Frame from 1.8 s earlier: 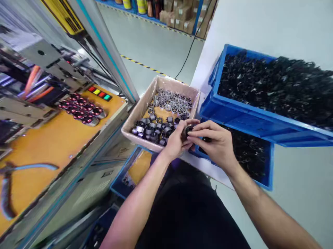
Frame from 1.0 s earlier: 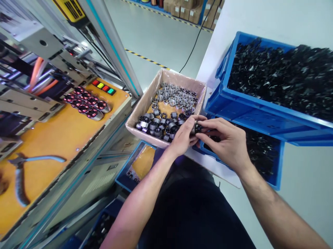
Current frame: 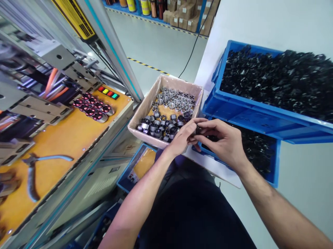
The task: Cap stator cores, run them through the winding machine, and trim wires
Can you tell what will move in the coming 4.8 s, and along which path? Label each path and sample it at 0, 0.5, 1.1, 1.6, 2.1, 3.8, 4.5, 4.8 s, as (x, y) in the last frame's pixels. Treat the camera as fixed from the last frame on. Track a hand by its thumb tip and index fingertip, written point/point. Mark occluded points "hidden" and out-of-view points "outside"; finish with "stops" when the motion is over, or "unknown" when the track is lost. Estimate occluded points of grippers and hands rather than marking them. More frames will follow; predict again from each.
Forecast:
black plastic end cap: hidden hidden hidden hidden hidden hidden (211, 130) (192, 124)
left hand: (200, 123)/(208, 122) (197, 120)/(206, 122) (194, 119)/(205, 121) (194, 119)/(205, 122) (194, 119)/(205, 122) (157, 109)/(155, 101) (189, 107)/(198, 117) (189, 113)/(198, 118)
right hand: (196, 135)/(197, 128) (195, 133)/(195, 128) (194, 134)/(195, 126) (196, 134)/(196, 126) (194, 135)/(193, 127) (209, 144)/(211, 142) (208, 135)/(212, 129) (192, 131)/(192, 123)

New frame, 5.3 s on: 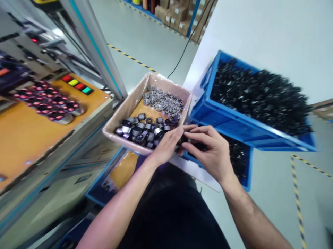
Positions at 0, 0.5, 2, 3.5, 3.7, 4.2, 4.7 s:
black plastic end cap: hidden hidden hidden (201, 143) (184, 139) hidden hidden
left hand: (186, 127)/(194, 134) (183, 130)/(184, 146) (185, 126)/(197, 130) (186, 123)/(188, 135) (186, 124)/(193, 132) (182, 127)/(185, 139) (182, 122)/(189, 124)
right hand: (186, 142)/(185, 135) (228, 97)/(224, 92) (184, 143)/(183, 134) (203, 142)/(201, 139) (189, 137)/(185, 135) (216, 121)/(212, 118) (233, 101)/(240, 99)

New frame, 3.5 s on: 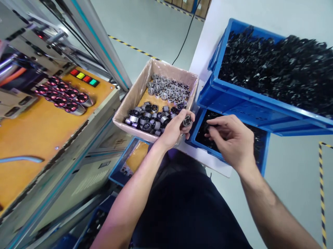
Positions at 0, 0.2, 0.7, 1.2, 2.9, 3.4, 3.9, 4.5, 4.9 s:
black plastic end cap: (207, 128) (188, 124) hidden hidden hidden hidden hidden hidden hidden
steel stator core: hidden hidden hidden hidden hidden hidden (159, 94) (162, 95) (173, 115)
steel stator core: hidden hidden hidden hidden hidden hidden (161, 104) (165, 106) (171, 128)
left hand: (190, 107)/(194, 121) (191, 108)/(199, 117) (185, 110)/(190, 124) (186, 105)/(194, 109) (159, 106)/(154, 99) (159, 87)/(157, 85) (161, 99)/(161, 95) (163, 82)/(163, 96) (175, 97)/(180, 114)
right hand: (209, 127)/(207, 123) (194, 122)/(190, 120) (224, 102)/(219, 99) (245, 80)/(254, 76) (206, 130)/(205, 123) (206, 130)/(205, 125) (206, 131)/(206, 125) (206, 128)/(205, 125) (208, 126)/(210, 120)

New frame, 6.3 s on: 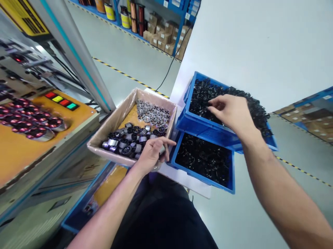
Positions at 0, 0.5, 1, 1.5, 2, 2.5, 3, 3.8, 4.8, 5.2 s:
steel stator core: (161, 157) (160, 155) (159, 154) (159, 156) (159, 158) hidden hidden (165, 146) (166, 147) (166, 149)
black plastic end cap: hidden (214, 105) (166, 143) (166, 145) (166, 147) hidden hidden hidden hidden hidden
black plastic end cap: hidden hidden hidden hidden hidden hidden hidden (198, 151) (168, 147) (168, 148)
left hand: (162, 139)/(169, 151) (167, 135)/(169, 142) (163, 132)/(172, 137) (164, 135)/(175, 136) (163, 136)/(174, 138) (164, 147)/(168, 144) (164, 140)/(160, 138) (166, 134)/(170, 142) (166, 135)/(175, 140) (169, 137)/(178, 141)
right hand: (207, 111)/(205, 108) (214, 105)/(221, 103) (169, 143)/(164, 138) (165, 151)/(164, 141) (165, 152)/(163, 143) (165, 159)/(163, 149) (183, 159)/(181, 158) (199, 153)/(196, 149) (169, 152)/(166, 146) (170, 154)/(168, 146)

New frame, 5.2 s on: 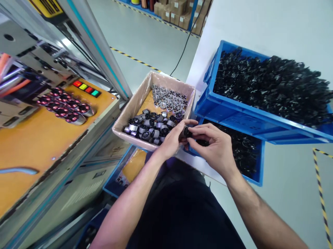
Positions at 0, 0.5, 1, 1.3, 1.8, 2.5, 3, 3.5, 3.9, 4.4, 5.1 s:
steel stator core: (184, 133) (183, 134) (180, 128) (180, 128) (178, 131) (182, 131) hidden hidden hidden hidden hidden
black plastic end cap: hidden hidden hidden (245, 79) (180, 128) (185, 131) hidden hidden hidden hidden hidden
steel stator core: hidden hidden hidden hidden hidden hidden hidden hidden (167, 102) (177, 126) (184, 133)
steel stator core: hidden hidden hidden hidden hidden hidden hidden hidden (163, 111) (177, 137) hidden
black plastic end cap: hidden hidden hidden hidden hidden hidden hidden hidden hidden (195, 129) (186, 133)
left hand: (188, 121)/(196, 125) (184, 122)/(191, 133) (182, 114)/(187, 123) (183, 114)/(185, 127) (180, 115)/(191, 123) (182, 117)/(194, 123) (158, 111)/(154, 104) (158, 108)/(156, 99) (163, 95)/(166, 98) (177, 111)/(183, 123) (183, 119)/(197, 126)
right hand: (189, 139)/(187, 130) (205, 128)/(202, 123) (223, 97)/(222, 94) (236, 85)/(242, 71) (179, 135)/(180, 129) (184, 135)/(182, 126) (202, 144)/(200, 137) (203, 144)/(203, 138) (211, 141)/(211, 135) (196, 130)/(195, 126) (184, 140)/(183, 133)

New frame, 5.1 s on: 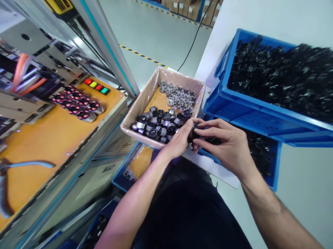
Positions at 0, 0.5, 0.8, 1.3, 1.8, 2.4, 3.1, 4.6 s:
steel stator core: (192, 133) (190, 133) (190, 121) (190, 129) (192, 131) hidden hidden hidden
steel stator core: hidden hidden hidden (186, 139) (188, 143) (165, 121) (192, 131) (189, 130)
black plastic end cap: hidden hidden (258, 80) (194, 129) (194, 130) hidden hidden hidden
left hand: (192, 118)/(206, 126) (195, 120)/(196, 137) (189, 111)/(197, 116) (189, 114)/(201, 120) (194, 119)/(203, 123) (176, 123)/(170, 109) (194, 117)/(200, 128) (189, 120)/(202, 124)
right hand: (192, 139)/(192, 133) (242, 89)/(240, 86) (250, 84)/(259, 81) (190, 135)/(191, 125) (193, 136)/(190, 126) (209, 141)/(207, 137) (214, 136)/(211, 132) (250, 82)/(260, 74)

